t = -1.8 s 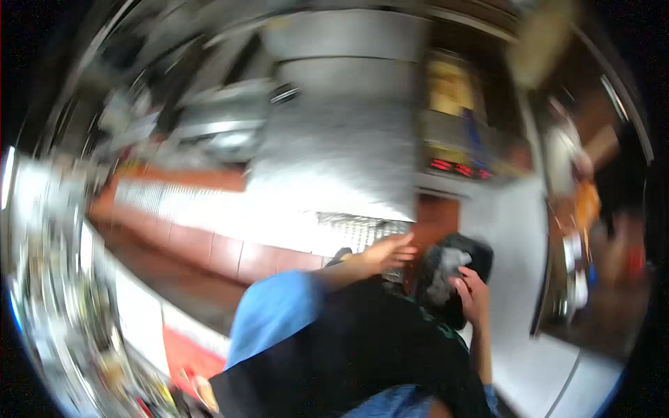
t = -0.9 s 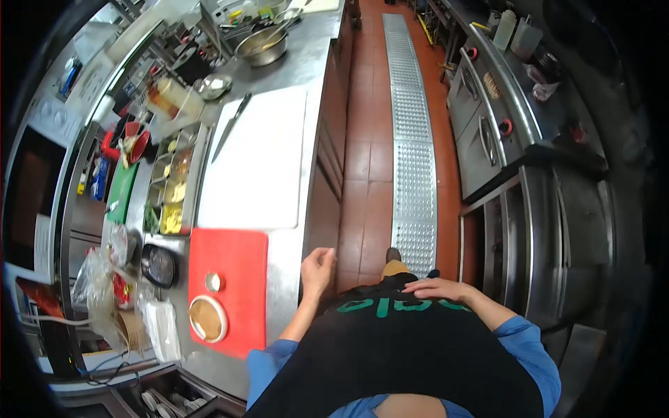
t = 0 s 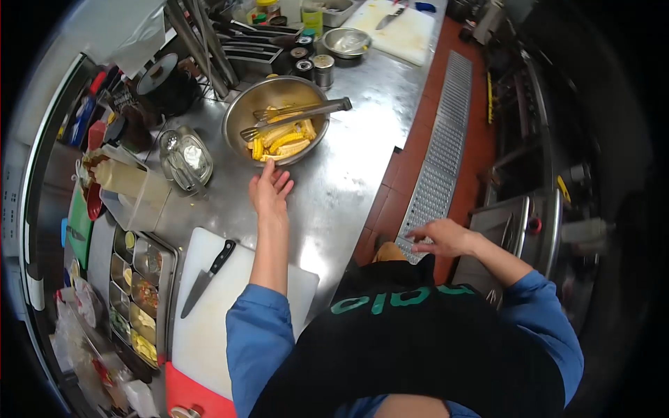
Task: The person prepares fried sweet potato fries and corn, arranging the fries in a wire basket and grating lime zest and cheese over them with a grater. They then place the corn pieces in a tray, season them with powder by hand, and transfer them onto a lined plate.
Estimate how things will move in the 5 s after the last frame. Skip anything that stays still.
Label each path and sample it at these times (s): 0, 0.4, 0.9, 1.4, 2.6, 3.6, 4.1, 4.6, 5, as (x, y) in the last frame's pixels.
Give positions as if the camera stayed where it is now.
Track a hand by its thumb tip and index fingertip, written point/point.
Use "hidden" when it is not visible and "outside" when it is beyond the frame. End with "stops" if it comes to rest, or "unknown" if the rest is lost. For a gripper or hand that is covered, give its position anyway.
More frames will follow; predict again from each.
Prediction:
steel mixing bowl: (277, 120) (290, 147) (260, 164) (254, 168) stops
metal tongs: (296, 115) (314, 139) (272, 147) (272, 147) hidden (272, 158) (274, 138) (261, 231) (257, 260)
black oval tray: (134, 361) (134, 361) (134, 361) (134, 361) outside (249, 310) (263, 302) (268, 292) (266, 293)
corn rib piece: hidden hidden hidden hidden hidden hidden (265, 165) (242, 278) (239, 290)
left hand: (271, 164)/(266, 169) (296, 194)/(283, 193) (290, 202)/(286, 219) (318, 366)/(311, 370) outside (263, 354)/(265, 354) (296, 339)/(296, 341) (310, 318)/(290, 326) (306, 322)/(288, 327)
right hand: (413, 250)/(411, 236) (354, 116)/(345, 105) (357, 88)/(358, 91) (306, 220)/(290, 232) outside (300, 144)/(284, 129) (298, 109)/(279, 107) (286, 199)/(257, 203) (283, 241)/(252, 245)

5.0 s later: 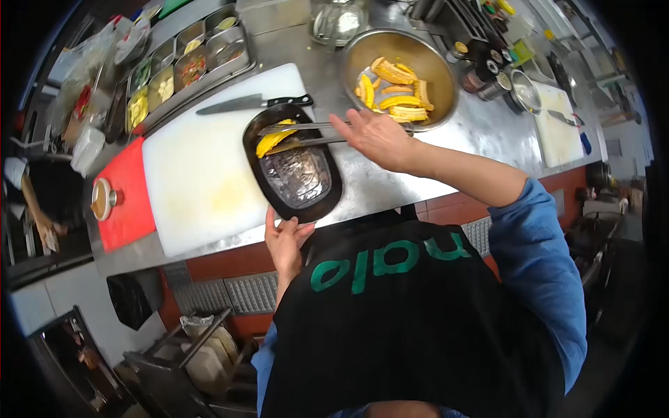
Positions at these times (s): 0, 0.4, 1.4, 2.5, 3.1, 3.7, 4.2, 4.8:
metal tongs: (319, 133) (438, 82) (448, 81) (430, 85) (382, 114) (455, 95) (434, 76) (355, 162)
corn rib piece: hidden hidden hidden hidden hidden hidden (390, 68) (290, 166)
left hand: (294, 219)/(272, 208) (286, 220)/(268, 210) (278, 224)/(272, 215) (279, 220)/(272, 215) (280, 219)/(274, 215) stops
right hand: (362, 141)/(338, 115) (472, 99)/(467, 78) (481, 96)/(472, 83) (474, 118)/(458, 91) (440, 116)/(415, 96) (486, 105)/(476, 88) (473, 102)/(458, 78) (386, 162)/(353, 144)

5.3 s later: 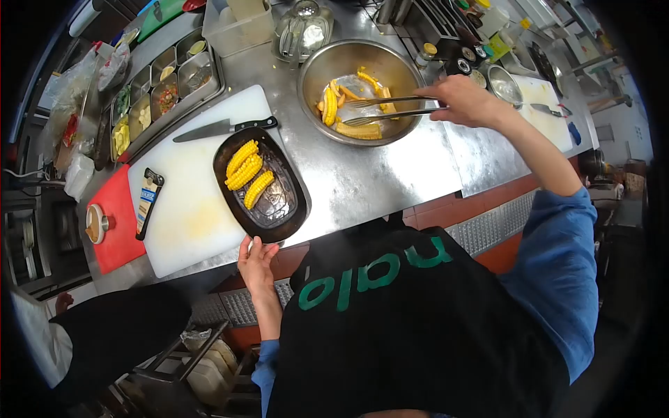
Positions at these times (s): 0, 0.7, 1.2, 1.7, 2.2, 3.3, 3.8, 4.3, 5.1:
metal tongs: (395, 107) (412, 75) (412, 96) (395, 91) (407, 71) (336, 149) (302, 136) (377, 82) (377, 82)
corn rib piece: hidden hidden hidden (349, 103) (341, 76) (278, 196) (259, 199) stops
left hand: (255, 237)/(251, 234) (256, 238)/(248, 235) (255, 239)/(248, 237) (251, 222)/(239, 224) (254, 198)/(243, 204) (244, 248)/(238, 246) (253, 234)/(244, 231) (333, 143)/(326, 137) (397, 130)/(392, 123)
right hand: (439, 116)/(419, 95) (447, 91)/(438, 78) (433, 97)/(439, 100) (441, 96)/(440, 84) (447, 82)/(445, 64) (371, 131)/(347, 118) (338, 127)/(323, 110) outside unknown

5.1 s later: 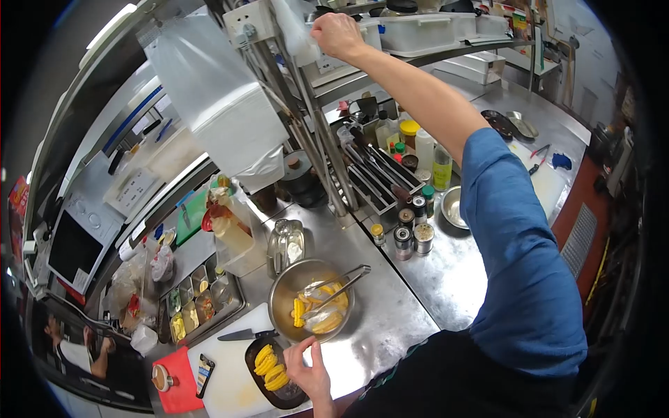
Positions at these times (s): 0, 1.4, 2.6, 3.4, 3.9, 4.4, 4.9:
corn rib piece: (326, 325) (326, 325) (326, 325) (326, 325) (323, 324) (282, 390) (289, 384)
left hand: (315, 347)/(311, 344) (323, 344)/(339, 357) (369, 347)/(359, 351) (357, 343)/(356, 343) (279, 410)/(281, 409) (286, 402)/(284, 408) (286, 403)/(285, 407)
right hand: (310, 34)/(318, 31) (369, 324)/(370, 316) (337, 356)/(314, 349) (286, 313)/(287, 301) (321, 325)/(324, 318) (274, 387)/(269, 380) (292, 312)/(286, 307)

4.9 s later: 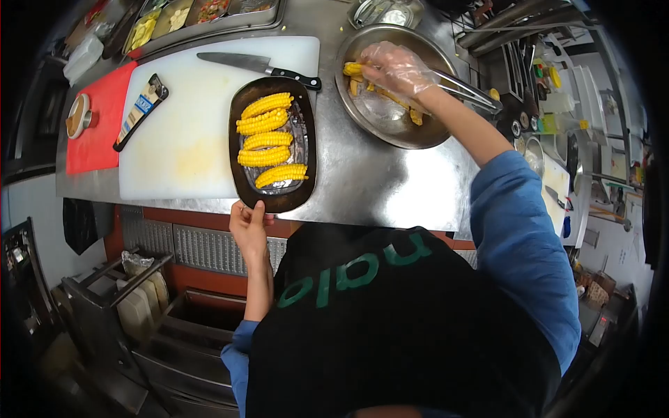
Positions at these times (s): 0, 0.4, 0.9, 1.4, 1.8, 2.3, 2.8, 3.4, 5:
corn rib piece: (355, 70) (361, 58) (263, 183) (259, 184) (277, 188) stops
corn rib piece: (416, 114) (416, 114) (416, 114) (416, 114) (395, 115) (350, 119) (275, 152) (268, 164) (268, 164)
right hand: (364, 78)/(362, 67) (365, 68)/(364, 50) (286, 174)/(267, 164) (287, 198)/(270, 191) (409, 124)/(413, 123) (368, 132)/(367, 116) (286, 161)/(285, 146) (413, 75)/(414, 72) unknown

